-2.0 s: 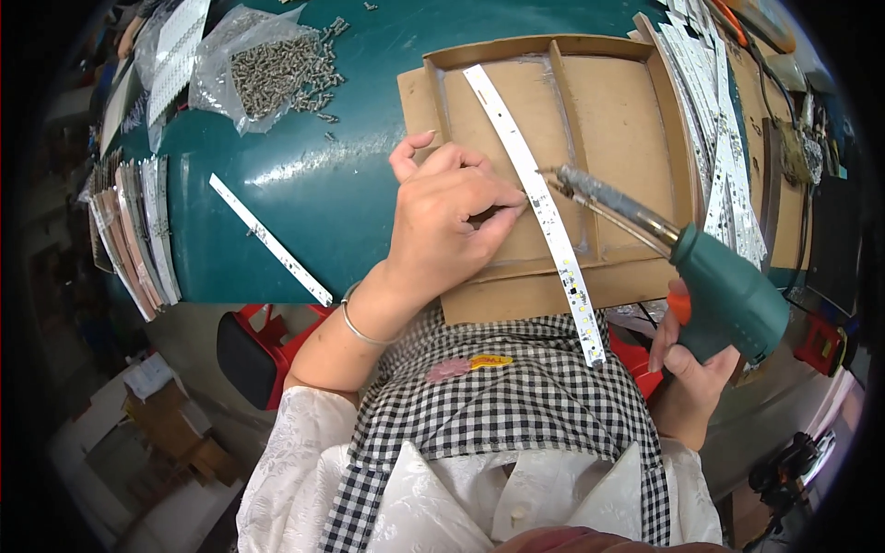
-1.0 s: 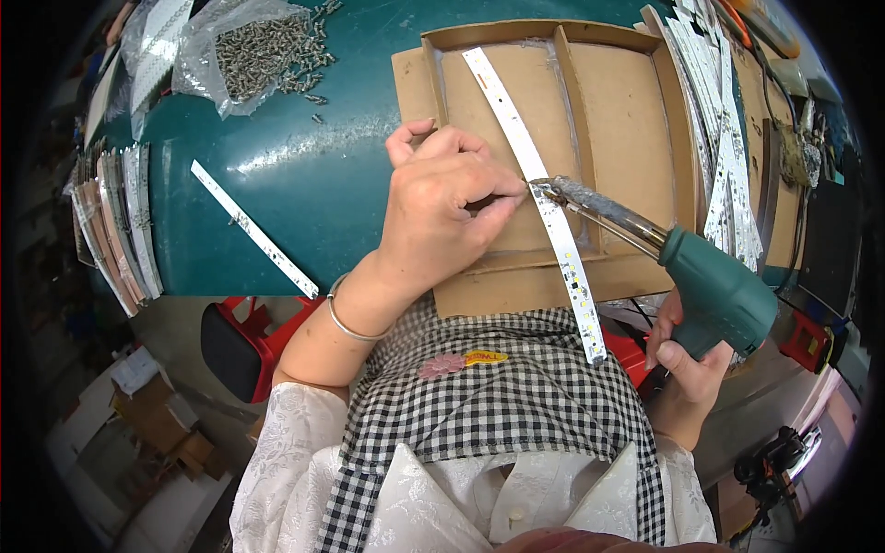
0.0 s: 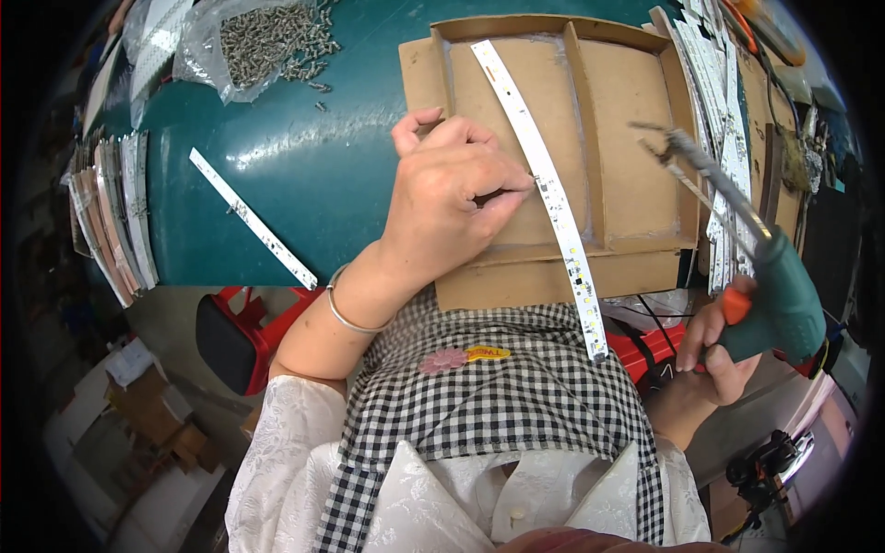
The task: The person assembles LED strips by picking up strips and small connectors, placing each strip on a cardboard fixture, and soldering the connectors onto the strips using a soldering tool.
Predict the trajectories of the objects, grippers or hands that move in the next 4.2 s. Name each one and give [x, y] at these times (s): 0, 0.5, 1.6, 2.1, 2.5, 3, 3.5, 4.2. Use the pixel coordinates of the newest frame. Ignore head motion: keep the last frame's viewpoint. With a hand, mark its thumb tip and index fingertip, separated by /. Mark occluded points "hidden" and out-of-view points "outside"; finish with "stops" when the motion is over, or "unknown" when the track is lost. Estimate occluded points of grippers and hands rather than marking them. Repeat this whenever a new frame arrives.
green soldering gun: [777, 276] [818, 264] [808, 275] [688, 227] [692, 231] [718, 235] [676, 179] [669, 187]
white LED strip: [552, 194] [552, 194] [436, 186] [264, 190] stops
white LED strip: hidden hidden [689, 165] [532, 194] stops
left hand: [519, 189]/[522, 191] [507, 185]/[511, 184] [509, 327]/[529, 301] [298, 227]/[313, 208] [310, 193]/[317, 172] [329, 104]/[331, 90] [535, 250]/[532, 240] [536, 256]/[543, 239]
right hand: [709, 356]/[732, 271] [743, 261]/[785, 256] [701, 307]/[771, 255] [599, 298]/[652, 232] [604, 284]/[654, 226] [619, 278]/[678, 223] [556, 259]/[582, 204] [560, 240]/[574, 226]

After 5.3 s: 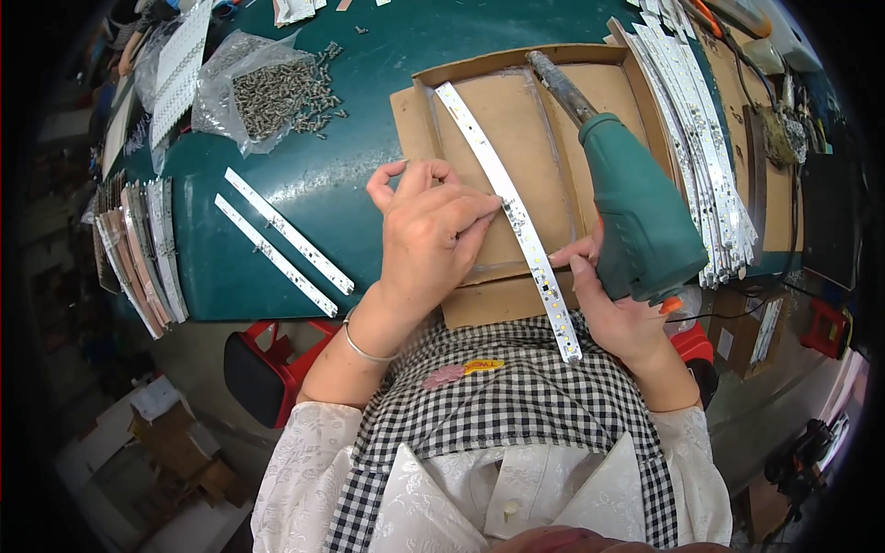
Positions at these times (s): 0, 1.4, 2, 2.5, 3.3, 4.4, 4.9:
green soldering gun: [626, 187] [684, 256] [764, 248] [807, 253] [761, 157] [730, 222] [713, 236]
white LED strip: [288, 232] [288, 232] [288, 232] [288, 232] [288, 232] [272, 252] [276, 242]
white LED strip: [519, 217] [520, 214] [520, 214] [520, 214] [498, 203] [287, 236] [288, 231]
left hand: [489, 209]/[494, 204] [492, 210]/[492, 211] [497, 209]/[497, 210] [487, 210]/[490, 202] [545, 340]/[538, 326] [305, 287]/[319, 263] [338, 134]/[320, 134]
right hand: [578, 262]/[585, 206] [650, 332]/[670, 259] [706, 338]/[726, 251] [736, 265]/[776, 249] [728, 207]/[762, 179] [653, 317]/[705, 236] [626, 296]/[677, 237]

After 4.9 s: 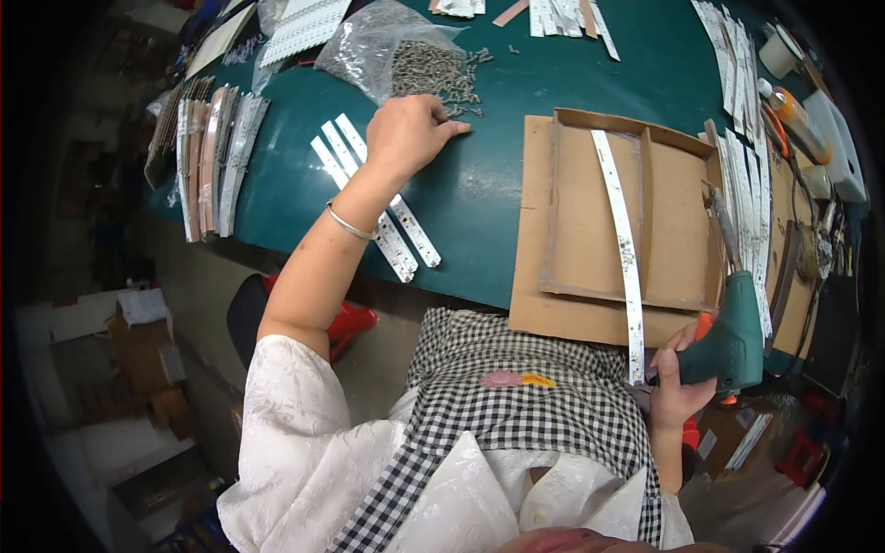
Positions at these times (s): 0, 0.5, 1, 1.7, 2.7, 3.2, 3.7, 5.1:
green soldering gun: [740, 315] [749, 303] [723, 269] [718, 266] [682, 268] [735, 327] [719, 333] [807, 358]
small metal connector: hidden [526, 183] [620, 307] [616, 264] [611, 241] stops
left hand: [461, 128]/[442, 121] [521, 184]/[519, 175] [612, 310]/[609, 299] [606, 262]/[610, 258] [597, 240]/[607, 237] stops
right hand: [659, 348]/[711, 310] [664, 332]/[720, 288] [620, 320]/[666, 263] [639, 297]/[668, 272] [632, 319]/[660, 278] [692, 378]/[721, 322] [683, 388]/[702, 339] [736, 366]/[784, 338]

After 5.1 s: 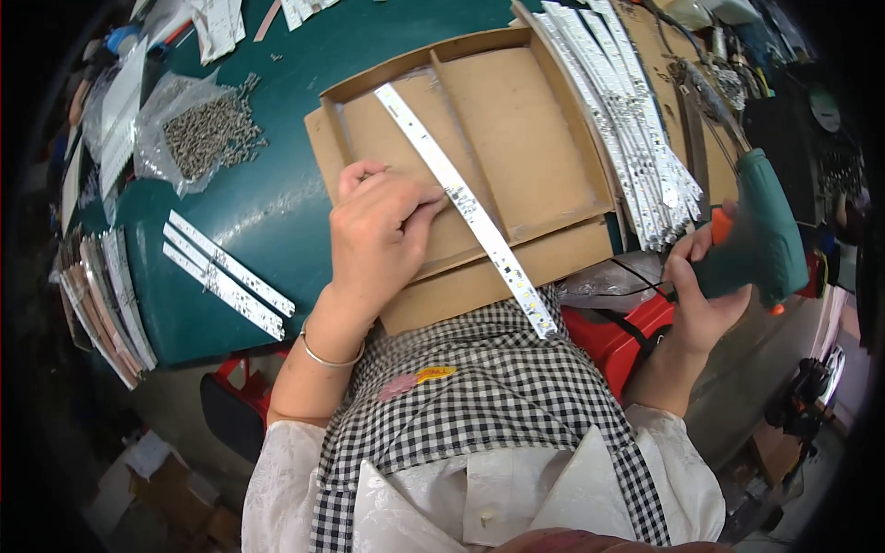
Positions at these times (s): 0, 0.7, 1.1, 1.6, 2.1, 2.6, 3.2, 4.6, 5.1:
green soldering gun: [763, 214] [704, 118] [790, 176] [694, 190] [655, 221] [661, 196] [634, 177] [592, 169] [567, 175]
white LED strip: [469, 207] [472, 200] [265, 252] [242, 247] stops
white LED strip: hidden hidden [660, 92] [508, 198] [475, 201] [467, 204] stops
small metal connector: hidden hidden hidden hidden hidden [281, 150] [493, 268] [448, 188] [448, 192]
left hand: [433, 199]/[434, 197] [521, 299]/[526, 280] [341, 323]/[345, 293] [280, 282]/[292, 255] [268, 155]/[260, 146] [278, 165]/[280, 154] [479, 275]/[473, 261] [440, 198]/[440, 188] [435, 198]/[439, 190]
right hand: [673, 257]/[723, 200] [677, 165]/[709, 146] [718, 190]/[757, 162] [610, 274]/[655, 200] [571, 274]/[608, 217] [572, 257]/[611, 192] [503, 276]/[535, 176] [527, 247]/[537, 208] [525, 251]/[531, 225]

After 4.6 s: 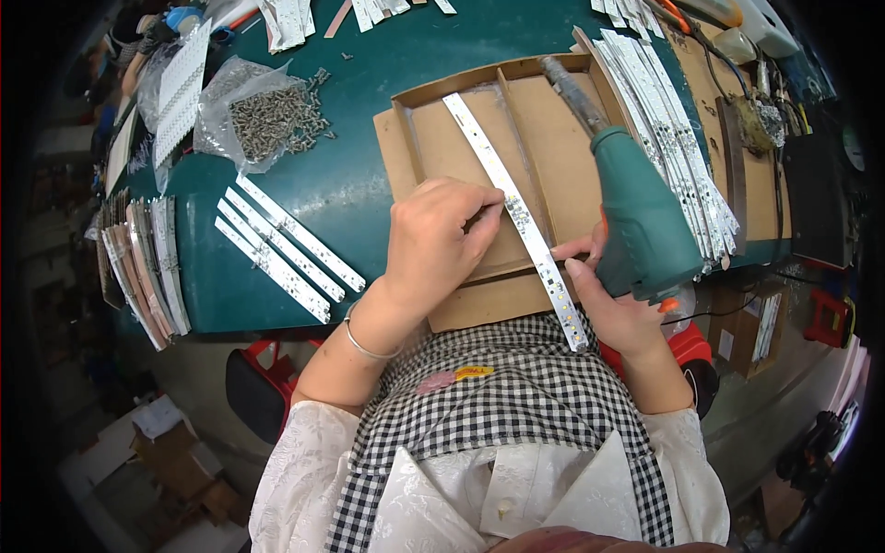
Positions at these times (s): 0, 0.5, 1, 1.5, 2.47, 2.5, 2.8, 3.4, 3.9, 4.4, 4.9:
green soldering gun: [637, 196] [614, 199] [612, 197] [682, 266] [673, 258] [673, 258] [748, 241] [775, 195] [744, 152] [747, 145] [764, 200]
white LED strip: [299, 234] [299, 234] [299, 234] [299, 234] [299, 234] [299, 234] [299, 234] [299, 234] [299, 234] [281, 242] [289, 241]
white LED strip: [521, 217] [521, 219] [524, 219] [523, 217] [523, 217] [523, 217] [523, 217] [523, 217] [476, 209] [298, 234] [293, 234]
left hand: [497, 209]/[497, 199] [492, 208]/[497, 201] [492, 212]/[499, 203] [495, 213]/[498, 205] [495, 215]/[499, 207] [495, 215]/[499, 207] [496, 212]/[498, 206] [501, 249]/[511, 232] [519, 358]/[514, 341] [322, 281]/[331, 262] [319, 291]/[333, 270]
right hand: [572, 264]/[584, 227] [569, 267]/[577, 243] [568, 265]/[576, 238] [653, 339]/[667, 265] [644, 332]/[654, 268] [645, 333]/[655, 268] [704, 327]/[708, 248] [723, 230]/[759, 212] [721, 203]/[758, 181] [720, 198]/[752, 171] [687, 280]/[728, 214]

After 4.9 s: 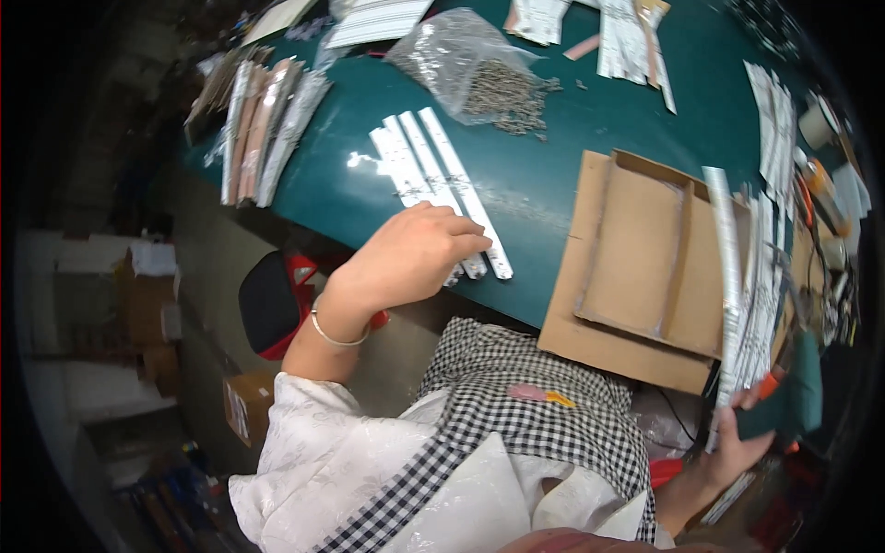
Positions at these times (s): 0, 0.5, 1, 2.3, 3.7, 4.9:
green soldering gun: [801, 371] [719, 356] [744, 349] [748, 301] [711, 311] [727, 380]
white LED strip: [730, 297] [653, 297] stops
small metal connector: hidden hidden [585, 154] [664, 330] [643, 283] [647, 283]
left hand: [459, 255]/[484, 245] [540, 144]/[542, 133] [582, 158]/[581, 153] [654, 331]/[668, 320] [629, 279]/[641, 276] [633, 284]/[638, 281]
right hand: [726, 405]/[773, 371] [659, 384]/[691, 360] [675, 375]/[715, 344] [666, 336]/[720, 290] [658, 352]/[692, 314] [687, 424]/[713, 381]

